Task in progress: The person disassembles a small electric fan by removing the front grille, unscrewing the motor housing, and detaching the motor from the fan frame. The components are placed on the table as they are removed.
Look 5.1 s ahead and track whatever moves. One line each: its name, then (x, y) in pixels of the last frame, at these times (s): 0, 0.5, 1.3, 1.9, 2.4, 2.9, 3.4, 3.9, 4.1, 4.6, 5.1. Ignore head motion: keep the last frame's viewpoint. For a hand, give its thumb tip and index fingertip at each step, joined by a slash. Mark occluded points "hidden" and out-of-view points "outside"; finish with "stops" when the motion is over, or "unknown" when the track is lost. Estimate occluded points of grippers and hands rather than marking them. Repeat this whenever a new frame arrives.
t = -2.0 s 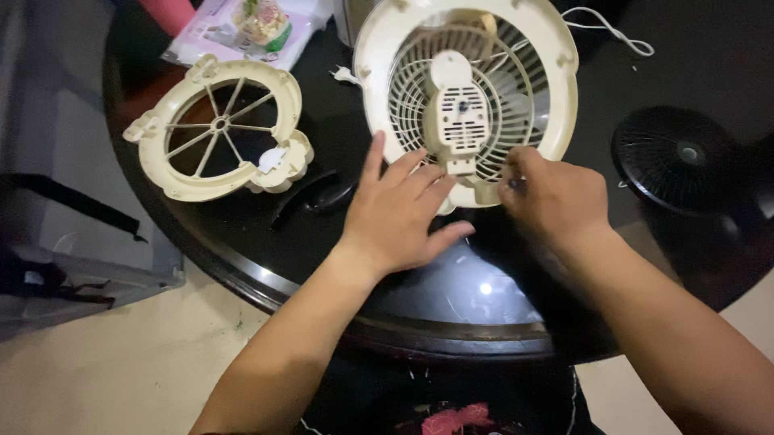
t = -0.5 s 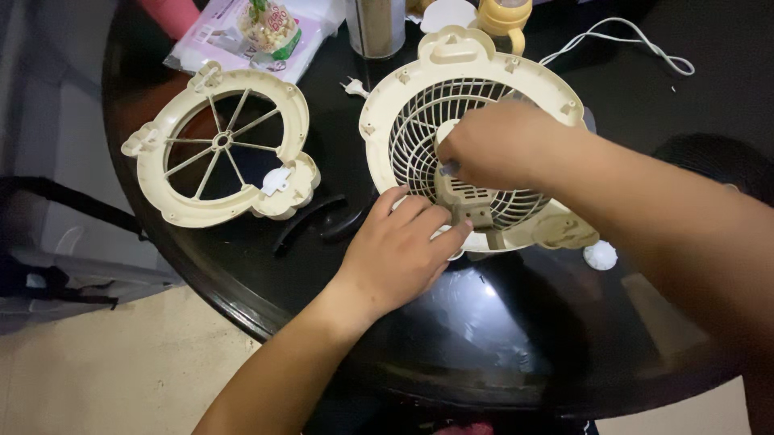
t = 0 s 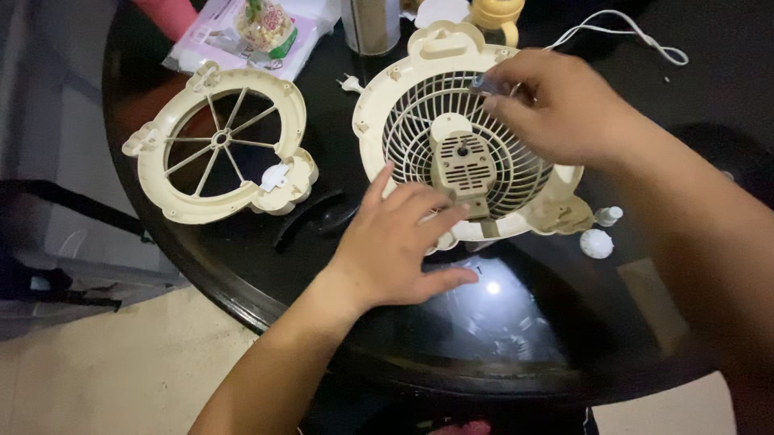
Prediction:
cream fan body with rear grille and motor: (466, 143) (463, 147) (464, 147) (464, 147) (462, 148) (464, 151) (463, 148) (460, 143) (461, 135) (465, 164) (462, 170)
small blue-handled screwdriver: (489, 88) (466, 117) (460, 122) (457, 121) (457, 123) (461, 122) hidden hidden hidden hidden hidden
left hand: (464, 272)/(457, 211) (404, 165)/(432, 153) (410, 182)/(435, 164) (411, 183)/(434, 166) (410, 181)/(434, 167) (415, 183)/(436, 168) (413, 180)/(434, 167) (413, 175)/(424, 156) (402, 166)/(396, 104) (389, 200)/(398, 131) (380, 207)/(390, 137)
right hand: (486, 104)/(483, 82) (468, 117)/(466, 87) (462, 117)/(458, 85) (458, 115)/(459, 81) (459, 119)/(454, 90) (462, 114)/(458, 81) (444, 133)/(440, 101) (455, 139)/(445, 112) (459, 147)/(462, 131) (449, 175)/(480, 175) (472, 217)/(473, 205)

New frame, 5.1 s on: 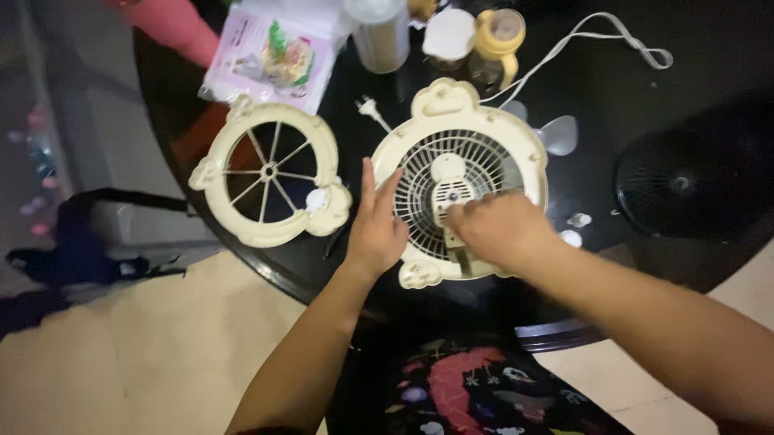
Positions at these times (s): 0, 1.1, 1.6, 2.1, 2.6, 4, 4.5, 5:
left hand: (396, 222)/(399, 167) (424, 236)/(436, 198) (421, 235)/(439, 198) (418, 239)/(438, 204) (422, 237)/(442, 203) (446, 242)/(448, 220) (444, 245)/(451, 222) (445, 245)/(456, 215)
right hand: (468, 232)/(469, 222) (458, 211)/(453, 199) (465, 212)/(470, 197) (463, 212)/(464, 202) (469, 211)/(475, 204) (474, 198)/(478, 190) (479, 202)/(481, 194) (457, 211)/(453, 198)

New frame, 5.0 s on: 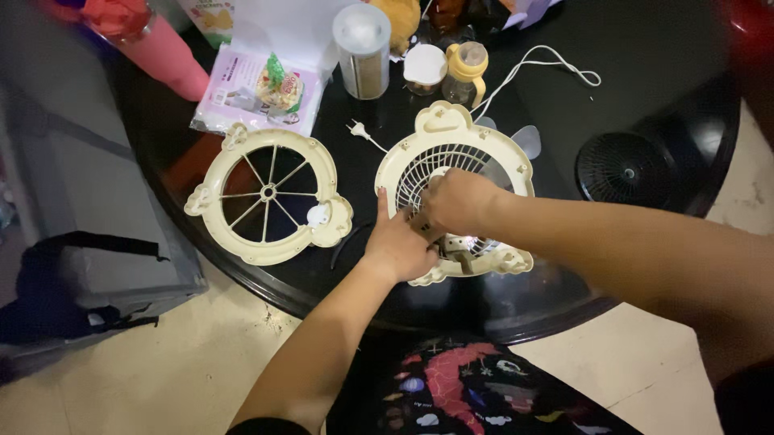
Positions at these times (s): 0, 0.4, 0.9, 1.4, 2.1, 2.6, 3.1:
left hand: (434, 253)/(441, 226) (435, 252)/(443, 230) (433, 254)/(441, 231) (435, 255)/(443, 229) (442, 251)/(454, 221) (445, 251)/(457, 224) (445, 252)/(451, 232)
right hand: (445, 220)/(440, 209) (455, 213)/(441, 205) (446, 224)/(434, 216) (451, 227)/(456, 211) (498, 210)/(501, 206) (493, 209)/(498, 210) (488, 206)/(489, 192)

